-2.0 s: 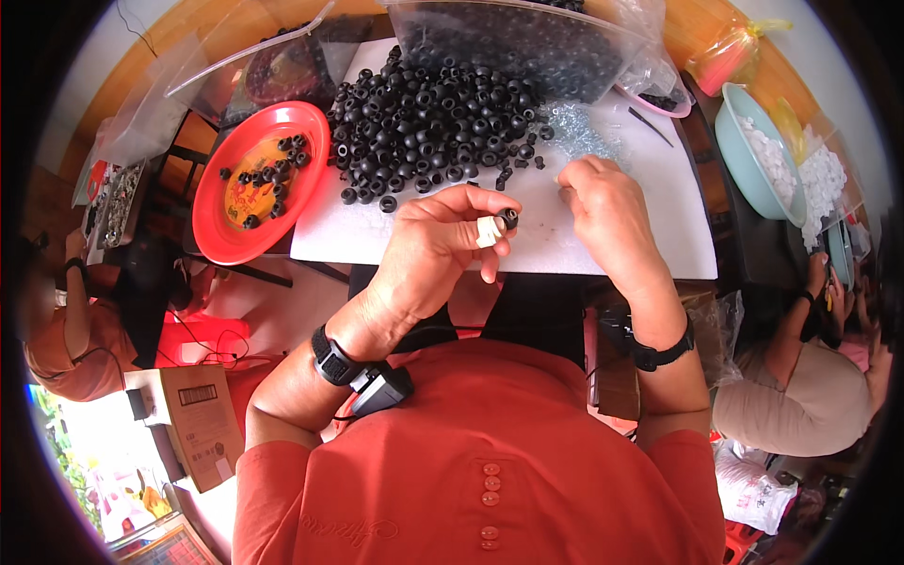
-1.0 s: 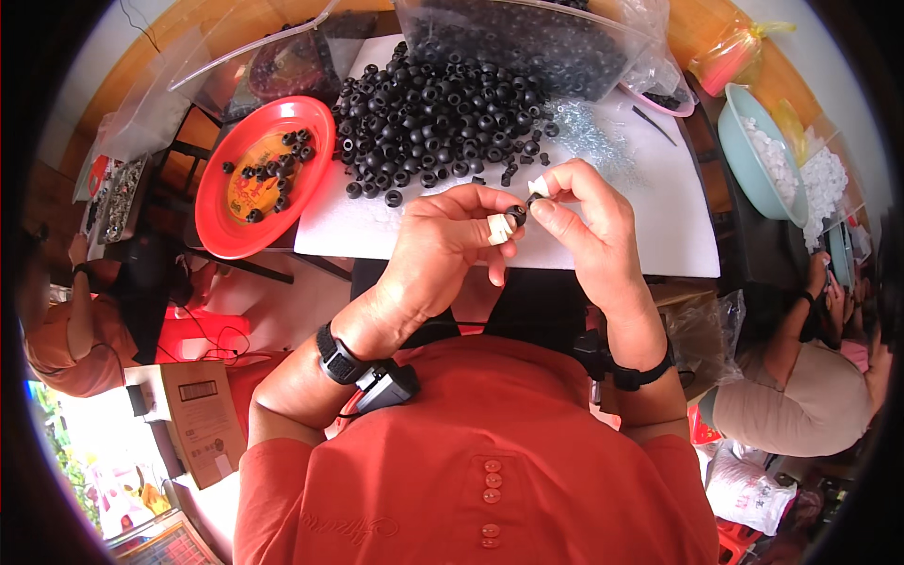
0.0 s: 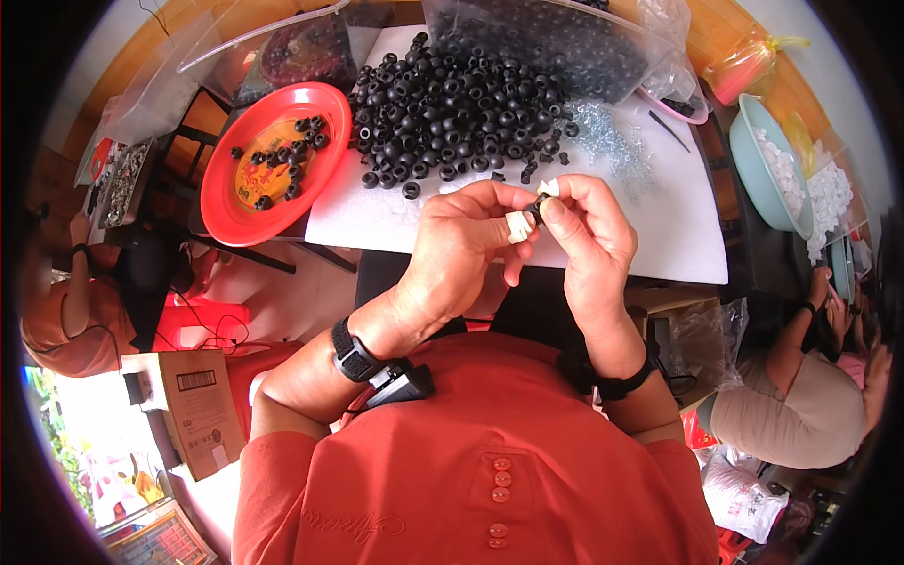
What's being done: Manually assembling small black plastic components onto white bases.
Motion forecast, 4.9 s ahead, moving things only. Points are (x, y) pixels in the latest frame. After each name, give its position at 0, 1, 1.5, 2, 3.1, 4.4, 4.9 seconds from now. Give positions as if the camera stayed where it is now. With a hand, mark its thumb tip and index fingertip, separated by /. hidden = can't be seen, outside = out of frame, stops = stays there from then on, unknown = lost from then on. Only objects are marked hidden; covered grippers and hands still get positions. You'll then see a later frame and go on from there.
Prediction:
black round plastic shell: (533, 213) (533, 216) (535, 215) (536, 220) (538, 228) (509, 252) (459, 239)
small black plastic plunger: (542, 201) (542, 204) (545, 205) (543, 212) (544, 221) hidden hidden
left hand: (530, 214)/(533, 205) (531, 218)/(531, 209) (532, 218)/(534, 211) (536, 218)/(533, 212) (536, 228)/(535, 222) (509, 249)/(511, 266) (450, 236)/(458, 243)
right hand: (550, 199)/(550, 195) (547, 204)/(554, 200) (550, 205)/(559, 202) (554, 215)/(559, 208) (556, 234)/(553, 214) (499, 263)/(526, 255) (503, 258)/(520, 238)

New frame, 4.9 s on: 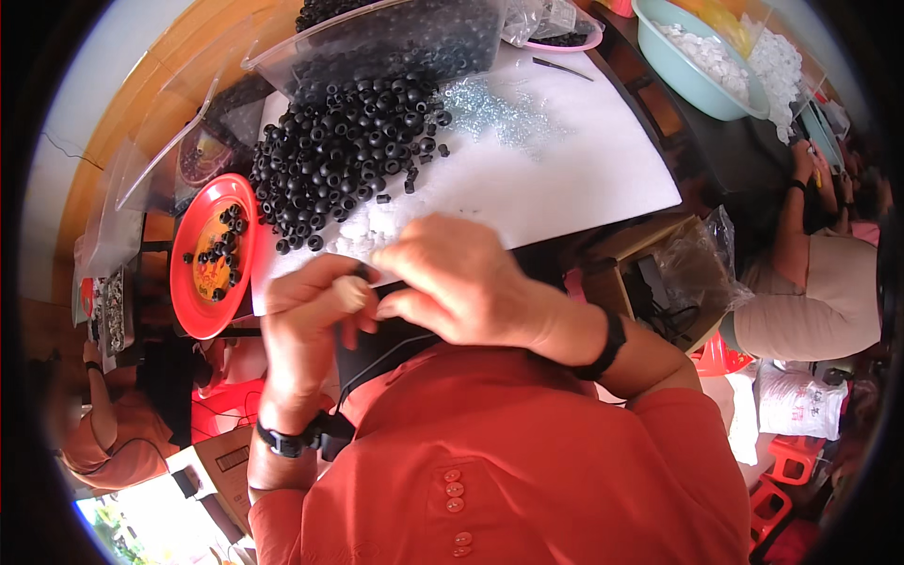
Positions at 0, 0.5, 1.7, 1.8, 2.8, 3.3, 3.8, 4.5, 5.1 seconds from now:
left hand: (348, 274)/(364, 275) (228, 232)/(220, 212) (529, 235)/(537, 173) (526, 239)/(533, 176) (468, 204)/(477, 181) (493, 174)/(504, 165) (505, 176)/(505, 167) (515, 183)/(513, 173) (510, 174)/(513, 182)
right hand: (404, 275)/(403, 254) (543, 161)/(545, 152) (567, 167)/(569, 158) (567, 169)/(570, 160) (552, 167)/(560, 164) (558, 162)/(565, 150) (517, 161)/(519, 143) (529, 154)/(528, 138) (528, 165)/(528, 143)

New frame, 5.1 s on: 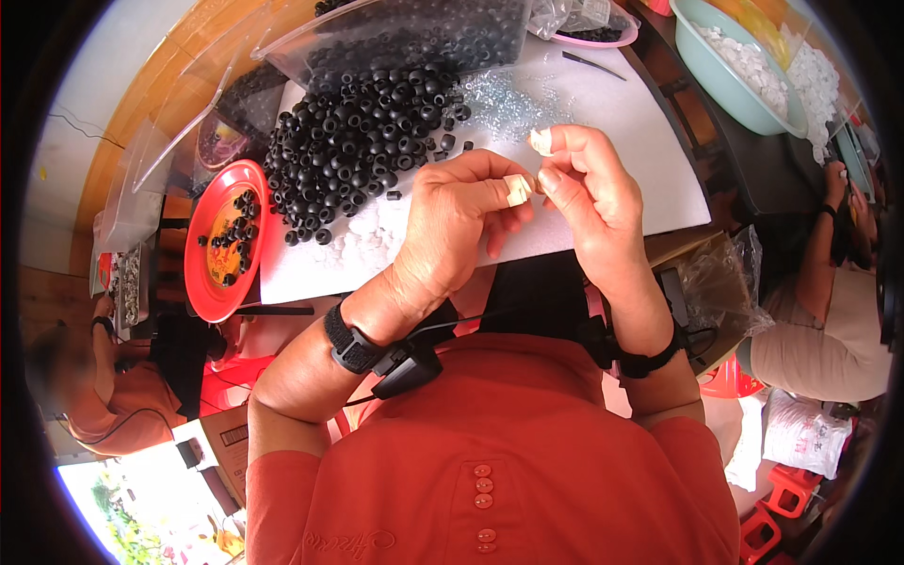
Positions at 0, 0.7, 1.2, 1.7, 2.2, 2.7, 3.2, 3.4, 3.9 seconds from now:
black round plastic shell: hidden hidden hidden hidden hidden (475, 178) (454, 227) (444, 222) (441, 230)
tiny metal spring: (538, 194) hidden hidden (524, 200) (534, 178) (520, 184) hidden hidden hidden
left hand: (525, 179)/(529, 187) (516, 164)/(529, 179) (507, 180)/(516, 185) (511, 198)/(518, 207) (439, 143)/(434, 139) (467, 182)/(474, 169) (449, 225)/(462, 211) (438, 226)/(449, 213) (430, 235)/(447, 219)
right hand: (545, 170)/(546, 147) (555, 170)/(562, 139) (578, 166)/(571, 142) (531, 203)/(535, 191) (541, 183)/(549, 167) (531, 189)/(534, 172) (462, 234)/(453, 209) (462, 239)/(454, 208) (496, 149)/(492, 143)

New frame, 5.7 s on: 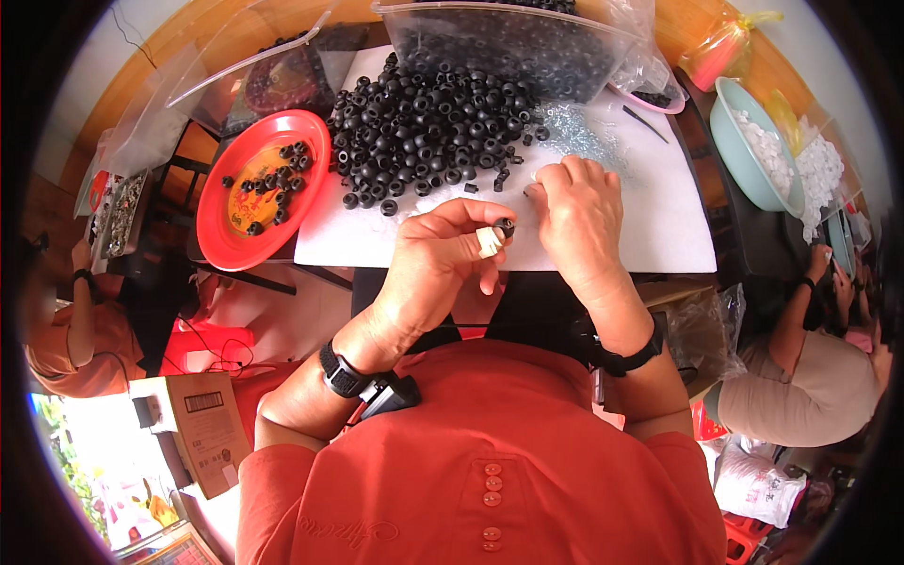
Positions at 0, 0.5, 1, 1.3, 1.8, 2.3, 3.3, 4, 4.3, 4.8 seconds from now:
right hand: (541, 197)/(537, 184) (536, 194)/(534, 188) (521, 210)/(536, 208) (509, 213)/(523, 213) (530, 228)/(523, 213) (520, 218)/(523, 218) (519, 218)/(521, 216) (519, 221)/(523, 217) (526, 230)/(522, 213) (531, 239)/(528, 228)

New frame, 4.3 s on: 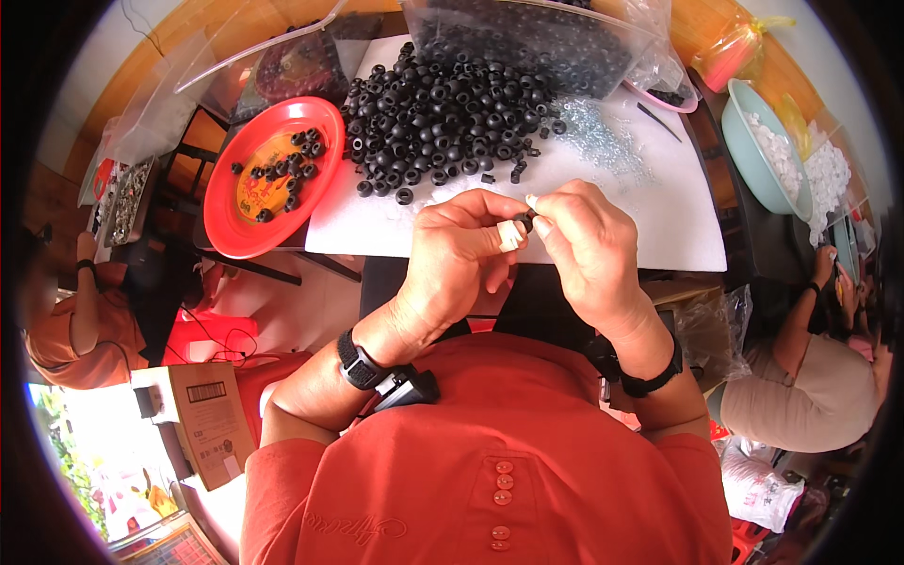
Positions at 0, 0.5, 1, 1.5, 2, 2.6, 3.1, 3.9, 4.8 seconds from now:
black round plastic shell: (523, 222) (524, 226) (522, 232) (531, 225) (530, 244) (530, 243) hidden hidden hidden
left hand: (522, 221)/(520, 214) (523, 226)/(520, 218) (524, 230)/(523, 222) (526, 222)/(532, 215) (524, 236)/(528, 245) (518, 237)/(521, 246) (309, 166)/(304, 144) (504, 132)/(502, 124) (529, 219)/(532, 208)
right hand: (544, 222)/(541, 205) (548, 232)/(546, 221) (542, 232)/(538, 222) (532, 230)/(539, 212) (513, 245)/(541, 236) (518, 250)/(536, 243) (600, 185)/(598, 181) (595, 198)/(594, 197) (559, 214)/(567, 207)

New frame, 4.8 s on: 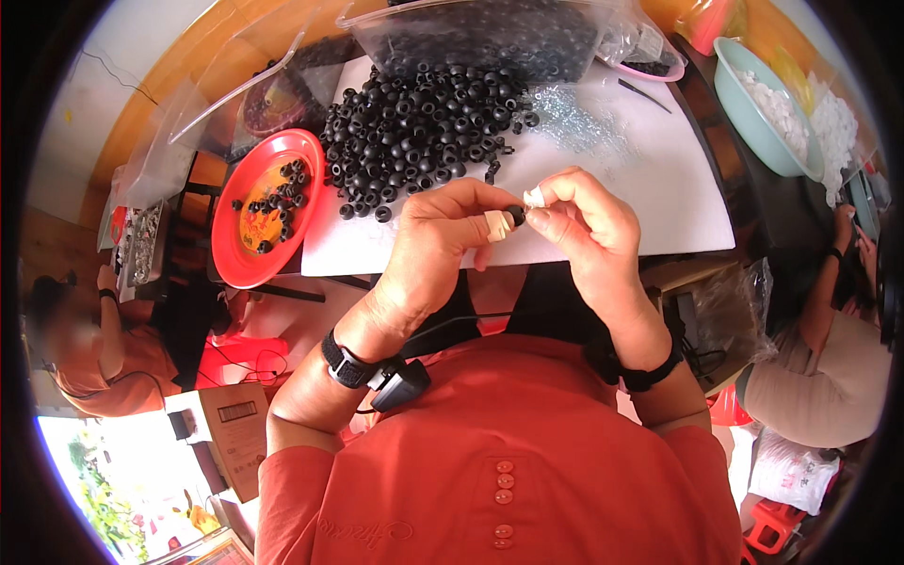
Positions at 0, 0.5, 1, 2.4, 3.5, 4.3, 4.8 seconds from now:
black round plastic shell: (514, 215) (498, 215) (490, 211) (472, 206) (496, 217) (495, 216) (498, 224)
left hand: (506, 219)/(510, 208) (487, 210)/(500, 201) (475, 208)/(492, 195) (458, 206)/(480, 191) (490, 220)/(502, 206) (484, 216)/(496, 208) (492, 224)/(498, 215)
right hand: (534, 211)/(541, 202) (511, 232)/(517, 218) (524, 150)/(529, 141) (556, 179)/(555, 174) (564, 183)/(562, 178) (509, 206)/(512, 194) (506, 207)/(506, 201)

